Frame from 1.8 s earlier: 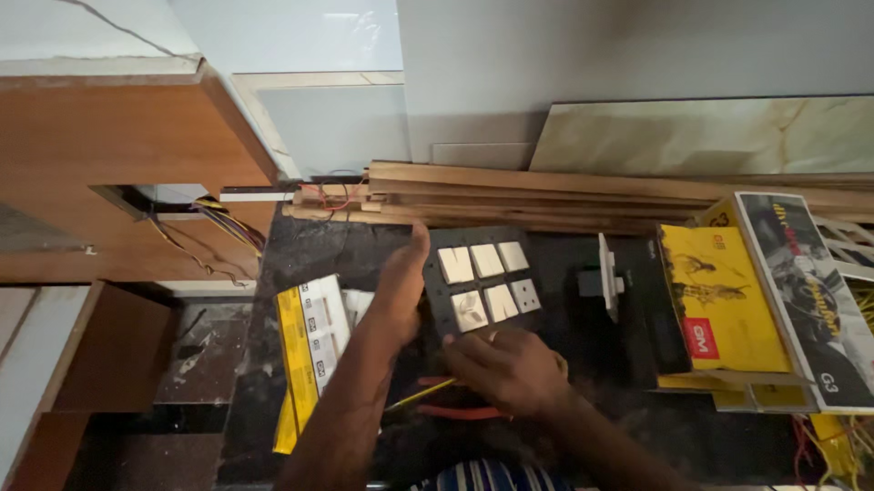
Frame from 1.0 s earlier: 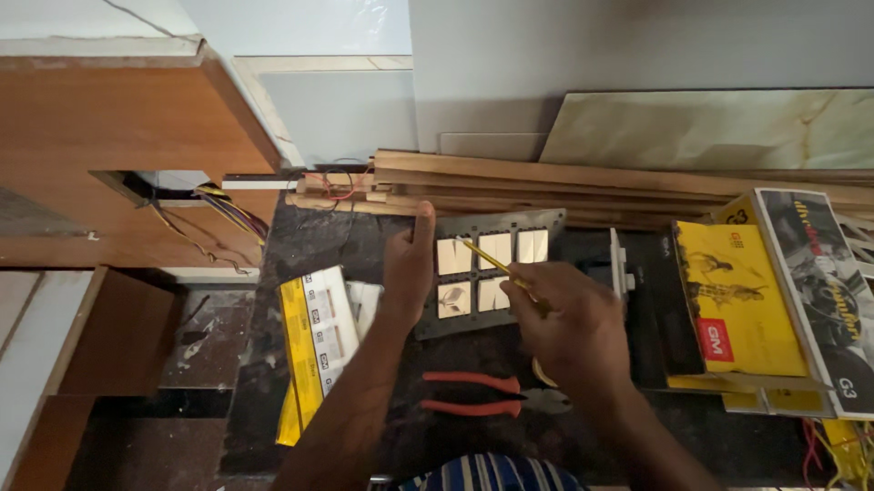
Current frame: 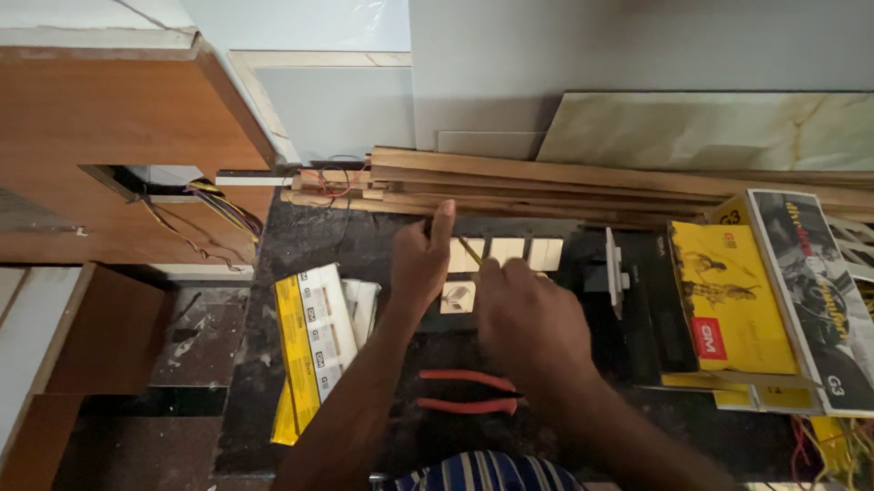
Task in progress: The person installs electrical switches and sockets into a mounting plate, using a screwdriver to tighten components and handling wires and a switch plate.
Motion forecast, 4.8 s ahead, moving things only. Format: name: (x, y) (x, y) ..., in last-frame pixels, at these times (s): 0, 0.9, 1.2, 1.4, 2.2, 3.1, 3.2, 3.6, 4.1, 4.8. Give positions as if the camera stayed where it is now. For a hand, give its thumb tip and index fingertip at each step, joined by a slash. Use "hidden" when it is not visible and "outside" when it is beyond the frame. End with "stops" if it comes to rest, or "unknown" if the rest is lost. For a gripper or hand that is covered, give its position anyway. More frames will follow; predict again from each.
dark grey switch mounting plate: (501, 274) (507, 284) (503, 277) (501, 281) (514, 284) (508, 274) (508, 274) (511, 277) (520, 271) (485, 245)
yellow screwdriver: (483, 266) (494, 222) (484, 258) (476, 272) hidden (488, 245) (480, 241) (476, 241) (523, 211) (510, 271)
white switch module: (456, 256) (463, 266) (456, 258) (455, 264) (469, 271) (467, 255) (468, 250) (468, 253) (483, 284) (506, 335)
white switch module: (471, 256) (479, 266) (473, 259) (471, 260) (482, 276) (480, 256) (480, 252) hidden hidden (453, 228)
white switch module: (497, 250) (503, 266) (498, 246) (494, 258) hidden hidden hidden hidden hidden (477, 223)
white switch module: (515, 248) (520, 269) (513, 244) (512, 258) hidden hidden hidden hidden hidden (493, 221)
white switch module: (538, 254) (542, 273) (538, 246) (535, 261) hidden (538, 242) (544, 247) (546, 250) (533, 235) (515, 216)
left hand: (451, 207)/(445, 246) (451, 221)/(448, 257) (444, 207)/(438, 255) (439, 206)/(438, 245) (446, 216)/(449, 247) (446, 227)/(457, 237) (446, 224)/(458, 242) (451, 224)/(463, 242) (464, 217)/(469, 231) (409, 202)/(427, 212)
right hand: (488, 291)/(493, 289) (495, 226)/(513, 239) (491, 275)/(502, 283) (484, 298)/(489, 292) (494, 232)/(503, 234) (472, 272)/(494, 246) (460, 267)/(486, 253) (460, 257)/(484, 243) (496, 232)/(504, 234) (516, 292)/(512, 292)

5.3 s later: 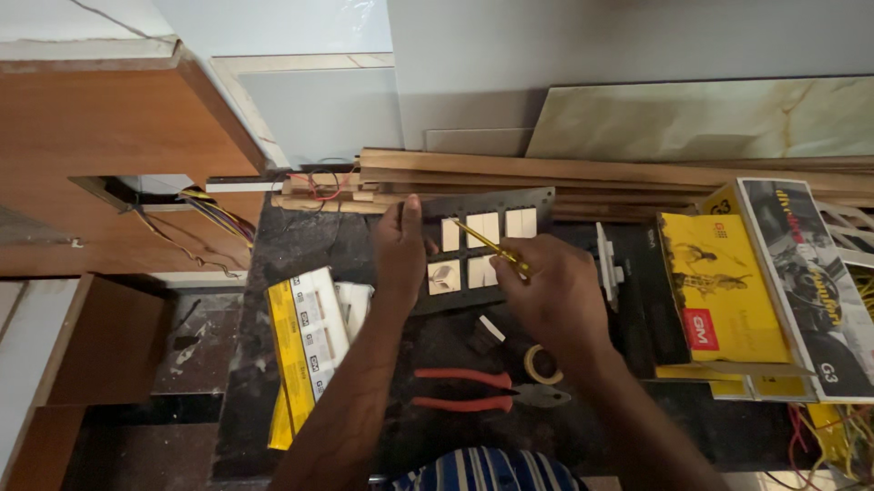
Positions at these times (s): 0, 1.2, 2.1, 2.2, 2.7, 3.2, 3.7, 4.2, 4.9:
dark grey switch mounting plate: (482, 251) (492, 253) (497, 264) (496, 261) (496, 269) (485, 261) (493, 275) stops
yellow screwdriver: (501, 252) (487, 246) (489, 252) (495, 238) (487, 182) (509, 215) (516, 237) (505, 273) (488, 267)
white switch module: (451, 235) (462, 234) (467, 245) (464, 242) (464, 254) (453, 246) (460, 258) stops
white switch module: (475, 230) (489, 227) (494, 237) (488, 240) (488, 251) (477, 241) (484, 256) stops
white switch module: (490, 226) (506, 226) (509, 234) (508, 237) (505, 249) (492, 239) (498, 261) (497, 250) hidden
white switch module: (513, 224) (528, 232) (532, 241) (532, 242) (531, 246) (512, 244) (515, 244) (517, 243) hidden
left hand: (412, 199)/(430, 211) (455, 188)/(444, 207) (464, 190)/(442, 223) (457, 192)/(448, 215) (452, 201)/(451, 214) (444, 207)/(435, 213) (439, 219)/(439, 239) (445, 221)/(447, 237) (458, 232)/(448, 241)
right hand: (497, 260)/(505, 245) (494, 276)/(485, 259) (497, 285)/(493, 265) (497, 256)/(500, 245) (494, 190)/(502, 194) (502, 232)/(516, 215) (504, 249)/(516, 242) (501, 282)/(511, 280) (491, 272)/(494, 262)

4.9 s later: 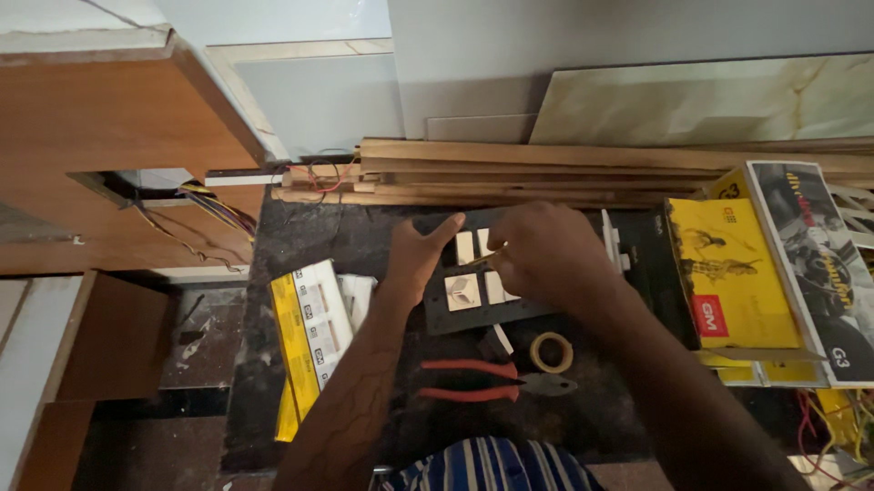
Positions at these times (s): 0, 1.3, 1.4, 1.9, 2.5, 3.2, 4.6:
dark grey switch mounting plate: (497, 266) (485, 242) (484, 242) (490, 241) (490, 246) (473, 240) (481, 247)
yellow screwdriver: (492, 256) (539, 244) (533, 241) (511, 222) (532, 185) (506, 252) (478, 221)
white switch module: (464, 247) (451, 335) stops
white switch module: (485, 241) (479, 220) (479, 222) (486, 222) (487, 231) (461, 219) (473, 225)
white switch module: hidden (495, 220) (493, 220) (501, 218) (504, 228) (476, 215) (485, 214)
white switch module: hidden (518, 214) (517, 214) (525, 207) (529, 226) (495, 210) (509, 208)
left hand: (460, 221)/(451, 230) (448, 191)/(438, 206) (447, 192)/(441, 202) (460, 197)/(448, 209) (466, 212)/(447, 210) (436, 199)/(419, 207) (451, 209)/(435, 209)
right hand: (495, 261)/(498, 251) (535, 252)/(542, 241) (527, 251)/(533, 240) (518, 241)/(525, 248) (531, 177)/(549, 182) (507, 261)/(512, 256) (462, 247)/(488, 228)

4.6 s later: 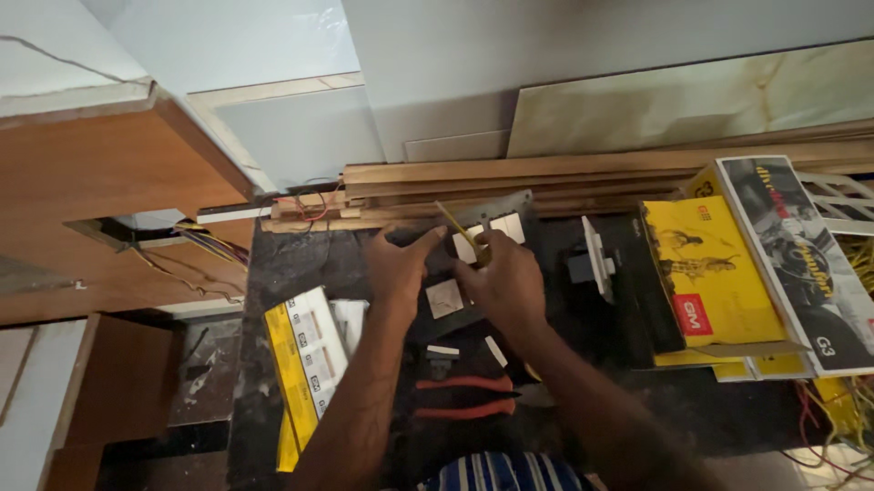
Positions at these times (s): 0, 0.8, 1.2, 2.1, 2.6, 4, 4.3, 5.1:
dark grey switch mounting plate: (475, 266) (460, 248) (468, 252) (471, 252) (474, 255) (472, 254) (476, 257) (481, 262)
yellow screwdriver: (471, 240) (520, 253) (517, 250) (512, 248) (503, 239) (527, 277) (522, 272) (510, 285)
white switch module: (463, 245) (519, 328) stops
left hand: (443, 231)/(428, 232) (420, 207)/(412, 218) (456, 242)/(433, 218) (466, 245)/(444, 208) (475, 258)/(445, 212) (468, 215)/(437, 224) (473, 218)/(443, 220) (483, 221)/(471, 211)
right hand: (456, 267)/(481, 246) (526, 272)/(522, 257) (518, 262)/(520, 248) (515, 262)/(517, 251) (514, 266)/(511, 258) (522, 286)/(528, 274) (520, 278)/(522, 275) (521, 313)/(512, 304)

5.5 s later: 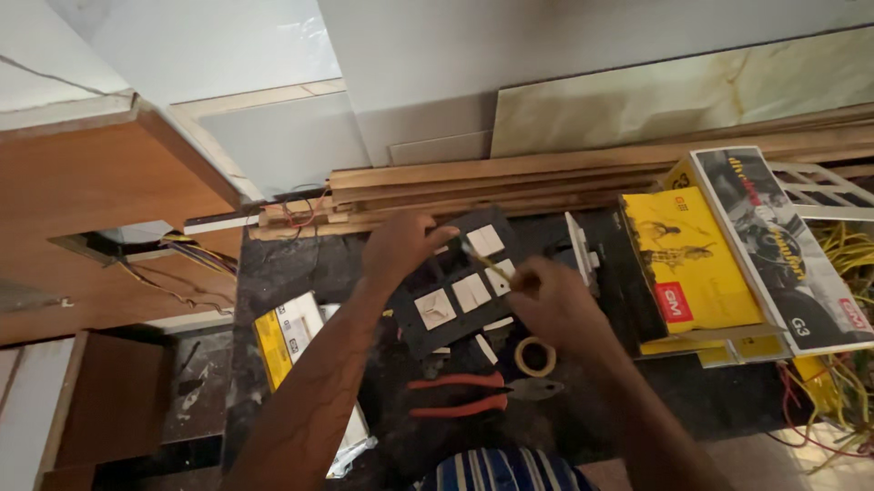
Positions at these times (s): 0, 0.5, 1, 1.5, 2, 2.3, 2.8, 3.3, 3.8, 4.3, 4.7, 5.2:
dark grey switch mounting plate: (462, 273) (432, 251) (436, 256) (440, 263) (444, 264) (443, 262) (447, 263) (447, 256) (440, 263) (441, 281) stops
yellow screwdriver: (504, 276) (510, 252) (500, 249) (485, 243) (481, 224) (478, 212) (475, 193) (527, 241) (506, 264) (493, 252) (491, 260) (520, 296)
white switch module: (478, 243) (459, 225) (465, 231) (467, 231) (464, 233) (463, 231) (474, 232) (470, 224) (458, 228) (470, 252) stops
left hand: (459, 231)/(430, 240) (446, 219)/(403, 214) (450, 240)/(426, 213) (472, 247)/(442, 213) (467, 256)/(431, 217) (466, 258)/(431, 212) (471, 255)/(441, 206) (465, 223)/(444, 198) (446, 232)/(429, 208) (464, 253)/(457, 232) (460, 242)/(446, 235) (455, 227)/(445, 228)
right hand: (509, 295)/(515, 280) (515, 272)/(516, 246) (503, 260)/(507, 250) (491, 264)/(497, 252) (479, 220)/(486, 203) (454, 205)/(474, 186) (465, 181)/(475, 167) (530, 247)/(532, 235) (504, 270)/(504, 260) (501, 264)/(503, 262) (504, 267)/(501, 267) (522, 305)/(523, 292)

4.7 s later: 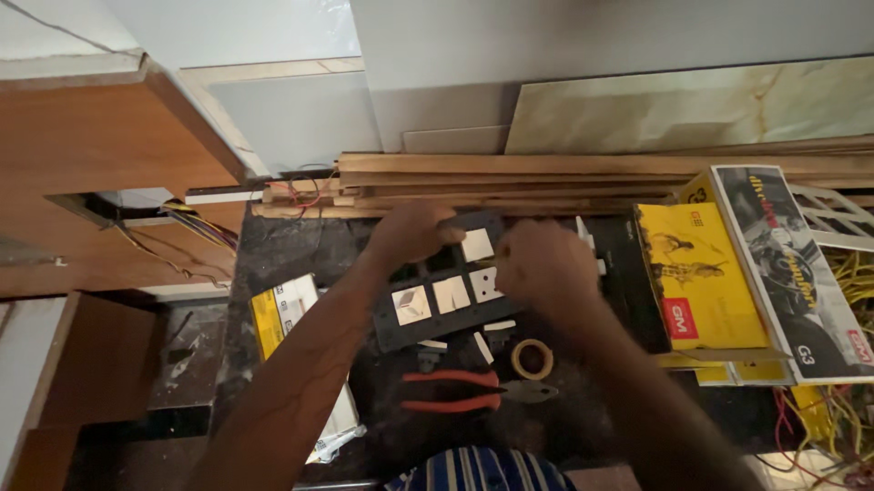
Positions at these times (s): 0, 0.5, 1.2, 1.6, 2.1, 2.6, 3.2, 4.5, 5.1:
dark grey switch mounting plate: (445, 273) (445, 271) (437, 264) (434, 253) (431, 257) (432, 262) (424, 245) (445, 254) (430, 248)
yellow screwdriver: (498, 256) (524, 294) (502, 221) (539, 248) (525, 244) (492, 236) (487, 209) (501, 181) (526, 242)
white switch module: (471, 245) (469, 246) (461, 224) hidden hidden hidden hidden hidden hidden
left hand: (467, 235)/(453, 228) (464, 220)/(452, 221) (458, 207)/(444, 215) (464, 211)/(438, 212) (467, 231)/(436, 206) (458, 244)/(433, 220) (457, 227)/(435, 199) (477, 240)/(445, 214) (454, 219)/(422, 206)
right hand: (511, 265)/(508, 264) (526, 303)/(527, 291) (490, 242)/(510, 228) (536, 254)/(544, 241) (517, 249)/(521, 232) (500, 249)/(508, 253) (504, 244)/(512, 238) (501, 169)/(508, 150) (522, 246)/(526, 239)

